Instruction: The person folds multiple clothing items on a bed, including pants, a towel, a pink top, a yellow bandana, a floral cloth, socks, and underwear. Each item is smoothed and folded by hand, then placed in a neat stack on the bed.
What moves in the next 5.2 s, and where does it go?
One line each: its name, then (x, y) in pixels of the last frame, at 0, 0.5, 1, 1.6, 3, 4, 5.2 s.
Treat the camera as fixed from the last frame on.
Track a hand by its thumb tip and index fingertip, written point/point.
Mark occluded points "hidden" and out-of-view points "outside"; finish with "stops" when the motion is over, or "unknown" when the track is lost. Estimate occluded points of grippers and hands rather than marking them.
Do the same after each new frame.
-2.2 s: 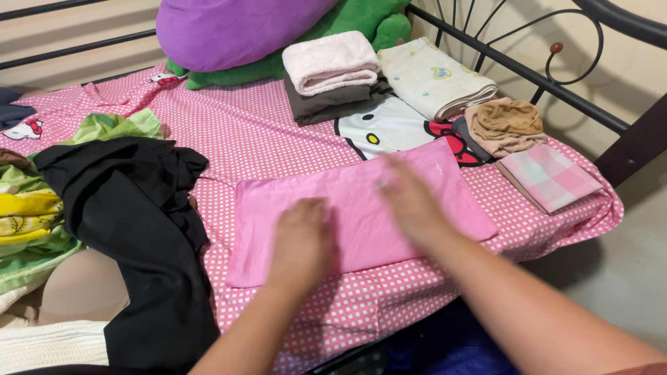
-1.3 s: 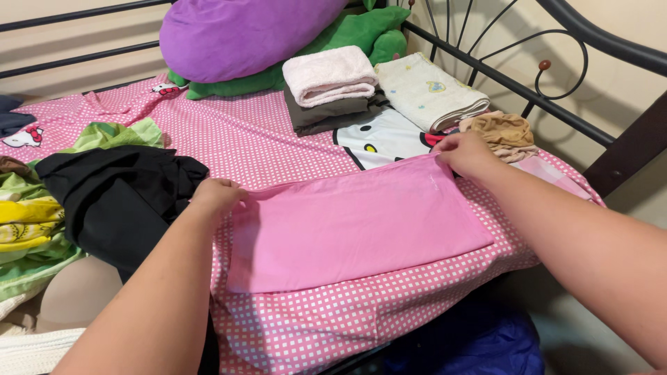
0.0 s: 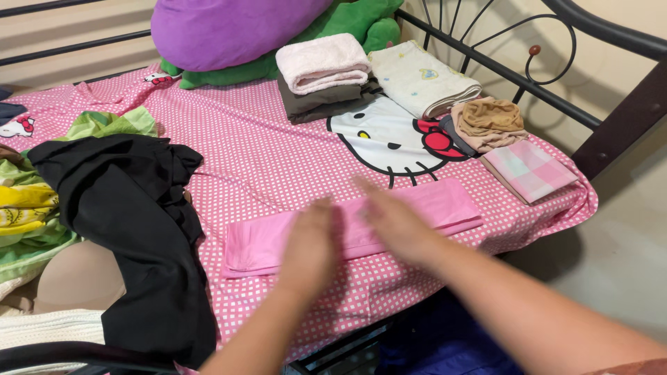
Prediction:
pink cloth: (352, 228) (354, 229) (353, 234) (370, 230) (428, 193) (459, 207) (538, 158)
left hand: (328, 226)/(329, 205) (257, 232)/(235, 207) (261, 242)/(228, 215) (322, 169)/(328, 177) (406, 230)/(403, 212) (439, 183)/(422, 143) (455, 206)/(431, 153)
right hand: (368, 217)/(364, 188) (429, 211)/(445, 178) (443, 214)/(456, 177) (415, 150)/(370, 179) (405, 209)/(399, 181) (475, 184)/(468, 187) (552, 161)/(558, 156)

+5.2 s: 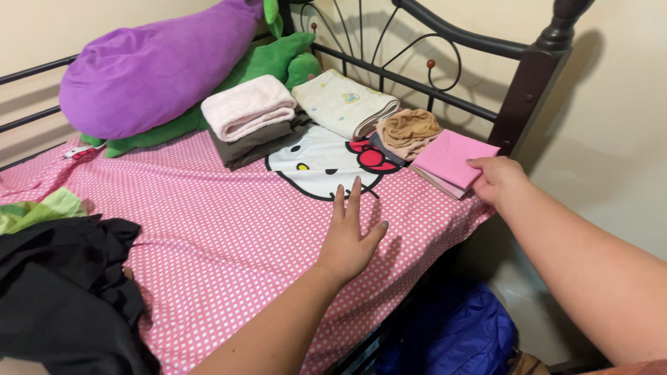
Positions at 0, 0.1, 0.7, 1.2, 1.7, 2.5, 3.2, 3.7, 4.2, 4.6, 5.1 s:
pink cloth: (454, 158) (452, 162) (450, 178) (444, 228) stops
yellow paisley bandana: outside outside outside outside outside (223, 253) (255, 168) (317, 266) (311, 236) (303, 226) (288, 189)
left hand: (386, 224)/(354, 177) (375, 232)/(343, 182) (105, 262)/(97, 261) outside outside (194, 240)/(205, 232) (134, 273)/(134, 266) (259, 231)/(247, 248) (172, 196)/(194, 192) (159, 237)/(164, 252) (92, 222)/(104, 211)
right hand: (468, 158)/(472, 151) (471, 161)/(495, 144) (185, 290)/(164, 263) outside outside (264, 111)/(243, 96) (404, 125)/(386, 119) (404, 198)/(395, 203) (429, 144)/(424, 145) (411, 101)/(411, 106) (423, 74)/(417, 84)

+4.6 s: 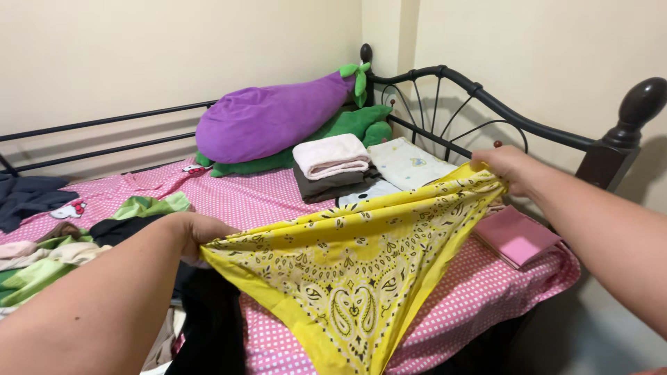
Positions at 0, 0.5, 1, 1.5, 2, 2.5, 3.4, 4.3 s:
yellow paisley bandana: (360, 255) (349, 221) (344, 215) (356, 223) (319, 233) (361, 190) (338, 173) (375, 322)
left hand: (247, 236)/(248, 250) (195, 217)/(205, 210) (205, 188)/(188, 193) (210, 162)/(177, 184) (373, 196)/(366, 186) (351, 163)/(337, 153) (220, 145)/(219, 141) (238, 305)/(242, 323)
right hand: (475, 163)/(473, 168) (487, 143)/(481, 150) (486, 158)/(486, 168) (492, 177)/(478, 183) (411, 167)/(403, 159) (429, 149)/(428, 147) (448, 95)/(441, 94) (485, 242)/(464, 227)

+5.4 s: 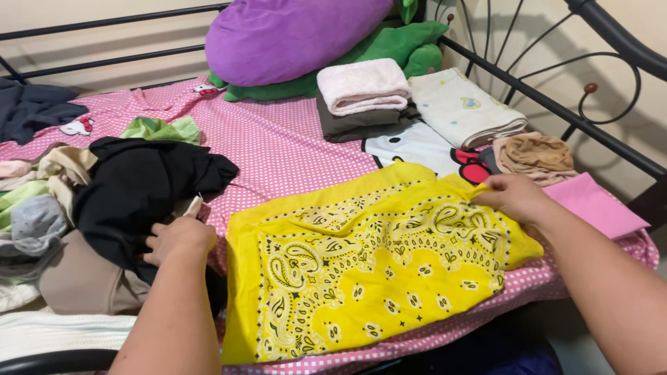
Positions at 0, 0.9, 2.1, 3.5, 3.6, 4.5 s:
yellow paisley bandana: (375, 266) (387, 266) (383, 257) (408, 133) (402, 138) (369, 204)
black garment: (151, 198) (178, 201) stops
left hand: (216, 225)/(191, 224) (235, 225)/(232, 216) (252, 221)/(244, 229) (164, 110)/(166, 114) (166, 103)/(167, 109) (378, 105)/(360, 95)
right hand: (472, 201)/(471, 198) (481, 172)/(481, 168) (469, 161)/(465, 160) (662, 29)/(655, 22) (659, 27)/(654, 13) (404, 94)/(396, 98)

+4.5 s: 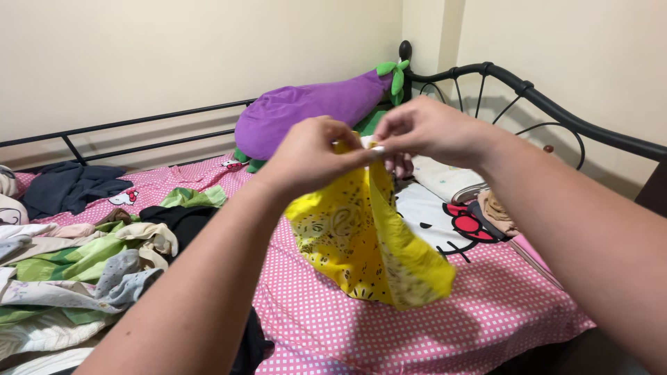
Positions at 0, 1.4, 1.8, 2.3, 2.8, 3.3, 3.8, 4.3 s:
yellow paisley bandana: (360, 231) (380, 294) (374, 296) (375, 297) (373, 295) (373, 294) (373, 295) (379, 291)
left hand: (362, 157)/(350, 151) (326, 372)/(324, 356) (314, 238)/(316, 237) (311, 253)/(327, 236) (317, 248)/(322, 249) (303, 245)/(309, 226) (322, 236)/(310, 246) (310, 239)/(300, 236)
right hand: (381, 149)/(376, 152) (472, 316)/(459, 312) (381, 224)/(375, 209) (365, 260)/(361, 249) (357, 258)/(350, 236) (351, 265)/(347, 238) (386, 226)/(378, 208) (397, 225)/(400, 216)

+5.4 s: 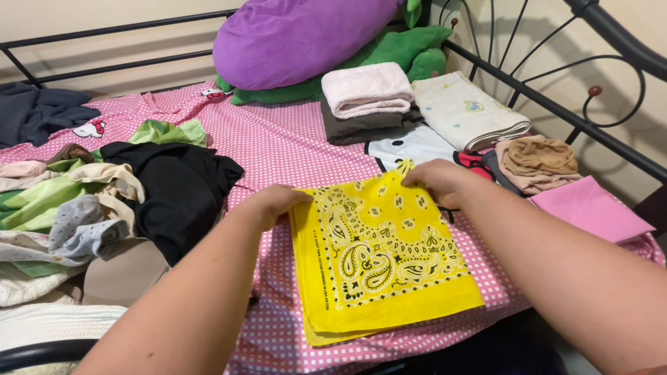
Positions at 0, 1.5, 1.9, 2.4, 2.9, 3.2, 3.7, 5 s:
yellow paisley bandana: (380, 253) (376, 245) (376, 249) (371, 150) (375, 220) (368, 210) (367, 211) (389, 205)
left hand: (310, 196)/(310, 201) (323, 207)/(301, 185) (314, 201)/(307, 208) (285, 180)/(280, 175) (310, 223)/(312, 214) (307, 214)/(312, 210) (322, 219)/(318, 187) (313, 197)/(317, 188)
right hand: (404, 181)/(400, 184) (394, 196)/(406, 167) (401, 188)/(404, 192) (442, 141)/(429, 127) (439, 204)/(430, 197) (428, 190)/(418, 187) (412, 185)/(411, 155) (455, 170)/(450, 158)

